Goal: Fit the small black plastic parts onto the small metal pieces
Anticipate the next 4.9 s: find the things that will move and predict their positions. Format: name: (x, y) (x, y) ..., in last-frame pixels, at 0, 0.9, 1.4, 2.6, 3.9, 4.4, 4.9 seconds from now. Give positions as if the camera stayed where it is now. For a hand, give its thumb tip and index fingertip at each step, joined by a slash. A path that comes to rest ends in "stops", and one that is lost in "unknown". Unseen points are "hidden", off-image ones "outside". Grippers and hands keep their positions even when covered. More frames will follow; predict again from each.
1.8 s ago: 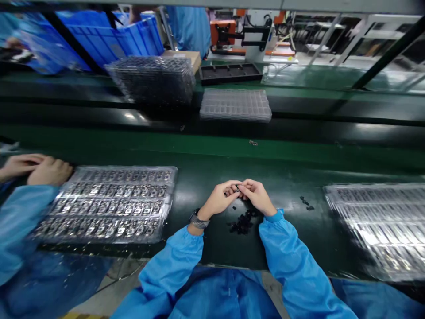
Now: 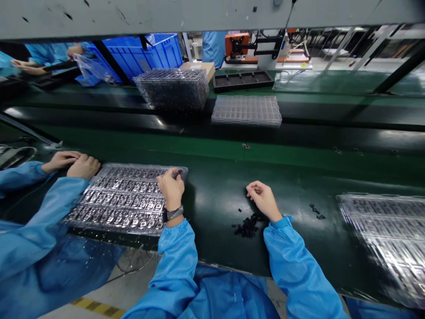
small metal piece: (246, 146) (237, 144) (240, 140) (248, 183) (247, 187) (248, 187) (248, 190)
small black plastic part: hidden (239, 208) hidden (251, 185) (251, 186) (250, 184) (250, 189)
left hand: (177, 176)/(178, 170) (238, 147)/(233, 146) (239, 145)/(239, 138) (247, 186)/(246, 183) (249, 187)/(247, 183) (249, 189)/(248, 185) (250, 192)/(251, 188)
right hand: (245, 187)/(248, 191) (241, 212)/(238, 207) (240, 210)/(237, 209) (253, 186)/(255, 187) (252, 185)/(253, 187) stops

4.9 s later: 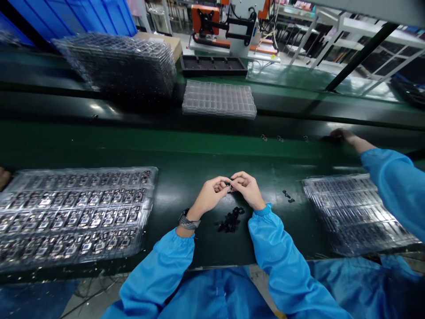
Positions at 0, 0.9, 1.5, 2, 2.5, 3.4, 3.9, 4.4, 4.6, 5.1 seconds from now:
small metal piece: (229, 187) (218, 174) (137, 175) (135, 178) (134, 179) hidden hidden hidden hidden hidden
small metal piece: (280, 138) (280, 138) (280, 138) (280, 138) (280, 138) (280, 138) (280, 138) (280, 138) (275, 135) (261, 126)
small black plastic part: (231, 184) (221, 171) hidden hidden hidden hidden hidden hidden hidden hidden
left hand: (231, 188)/(232, 183) (217, 175)/(217, 172) (135, 178)/(134, 175) (138, 180)/(131, 176) (135, 179)/(132, 178) (160, 166)/(159, 165) (216, 164)/(217, 163) (243, 141)/(240, 140) (246, 136)/(240, 133) (240, 133)/(238, 128)
right hand: (231, 182)/(233, 179) (234, 178)/(235, 176) (233, 178)/(234, 180) (233, 178)/(234, 181) (232, 179)/(233, 181) (227, 218)/(224, 216) (222, 217)/(221, 220) (221, 215)/(215, 214) (224, 209)/(216, 210) (227, 200)/(223, 196)

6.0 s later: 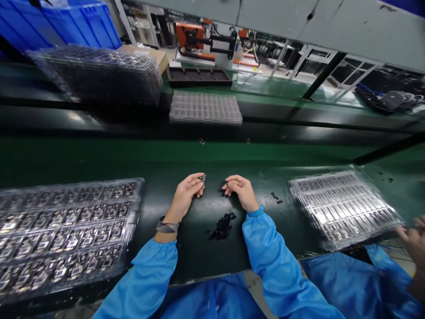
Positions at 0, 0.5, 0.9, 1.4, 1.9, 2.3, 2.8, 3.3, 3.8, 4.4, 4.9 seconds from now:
small metal piece: (203, 179) (203, 180) (205, 181) (206, 182) (207, 182) (211, 186) (214, 188) (214, 189) stops
small black plastic part: (225, 182) (223, 186) (224, 186) (222, 184) (224, 184) (220, 186) (219, 188) (219, 187) (219, 186) (218, 190) (218, 190)
left hand: (204, 183)/(204, 175) (207, 185)/(208, 177) (209, 186)/(209, 178) (210, 186)/(209, 179) (211, 187)/(211, 180) (216, 191)/(216, 183) (218, 194)/(219, 186) (218, 195)/(219, 187) stops
right hand: (227, 183)/(227, 181) (226, 184)/(228, 184) (225, 186)/(225, 184) (224, 186)/(222, 183) (225, 184)/(225, 183) (222, 187)/(223, 186) (220, 189)/(220, 188) (218, 191)/(220, 186) (219, 190)/(222, 185) stops

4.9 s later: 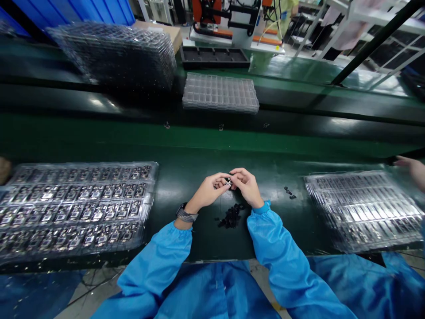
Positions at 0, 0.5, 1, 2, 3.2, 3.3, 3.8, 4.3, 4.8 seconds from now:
small metal piece: (228, 182) (169, 158) (125, 172) hidden hidden hidden hidden hidden hidden
small metal piece: (266, 125) (266, 125) (266, 125) (266, 125) hidden hidden (249, 118) (268, 124) (288, 153)
small black plastic part: (229, 179) (172, 155) hidden hidden hidden hidden hidden hidden hidden
left hand: (231, 186)/(232, 179) (169, 162)/(167, 159) (124, 174)/(123, 171) (147, 163)/(146, 157) (235, 124)/(233, 124) (235, 124)/(232, 123) (234, 123)/(232, 122) (242, 128)/(241, 124) (212, 155)/(210, 146)
right hand: (230, 177)/(231, 173) (230, 176)/(231, 175) (229, 177)/(230, 179) (224, 192)/(225, 191) (217, 199)/(218, 195) (218, 198)/(217, 195) (218, 194)/(218, 195) (220, 192)/(218, 192) (224, 193)/(218, 189)

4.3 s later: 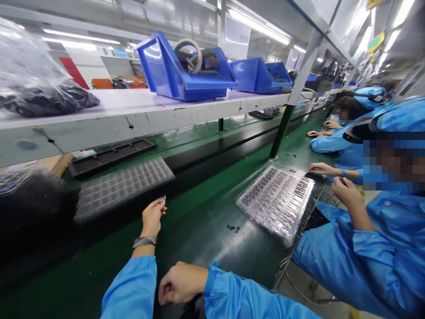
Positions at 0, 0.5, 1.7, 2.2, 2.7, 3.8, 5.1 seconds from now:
small metal piece: (163, 201) (93, 280) (126, 297) (125, 300) (123, 298) (118, 309) (120, 307)
small black plastic part: hidden hidden (166, 268) (165, 270) (165, 269) (161, 273) (161, 274)
left hand: (163, 203)/(162, 200) (119, 272)/(117, 259) (163, 280)/(164, 265) (164, 279)/(165, 266) (162, 280)/(162, 266) (159, 287)/(165, 271) (164, 285)/(166, 270)
right hand: (164, 302)/(161, 304) (169, 297)/(160, 301) (165, 272)/(170, 266) (166, 272)/(170, 266) (164, 274)/(170, 266) (159, 281)/(166, 272) (157, 276)/(164, 265)

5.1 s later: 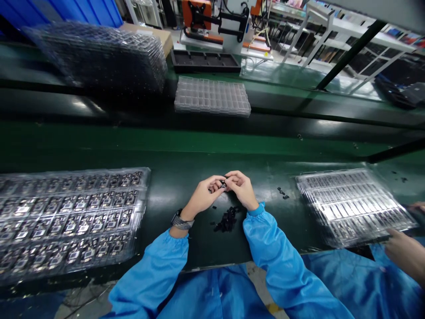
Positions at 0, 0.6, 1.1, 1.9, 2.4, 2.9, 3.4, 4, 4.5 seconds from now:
small metal piece: (223, 183) (222, 183) (222, 185) (110, 193) (90, 189) (101, 184) hidden hidden hidden
small black plastic part: hidden hidden hidden hidden hidden hidden hidden (213, 207) (216, 198)
left hand: (226, 189)/(226, 181) (225, 188)/(225, 180) (225, 189)/(227, 181) (108, 196)/(107, 190) (100, 182)/(91, 183) (103, 184)/(100, 183) (101, 186)/(99, 185) (214, 172)/(213, 174) (213, 169)/(212, 170)
right hand: (225, 180)/(227, 177) (224, 182)/(226, 185) (224, 182)/(226, 187) (225, 180)/(226, 182) (227, 179)/(227, 182) (226, 180)/(226, 183) (222, 193)/(222, 194) (216, 210)/(213, 208) (218, 202)/(217, 200)

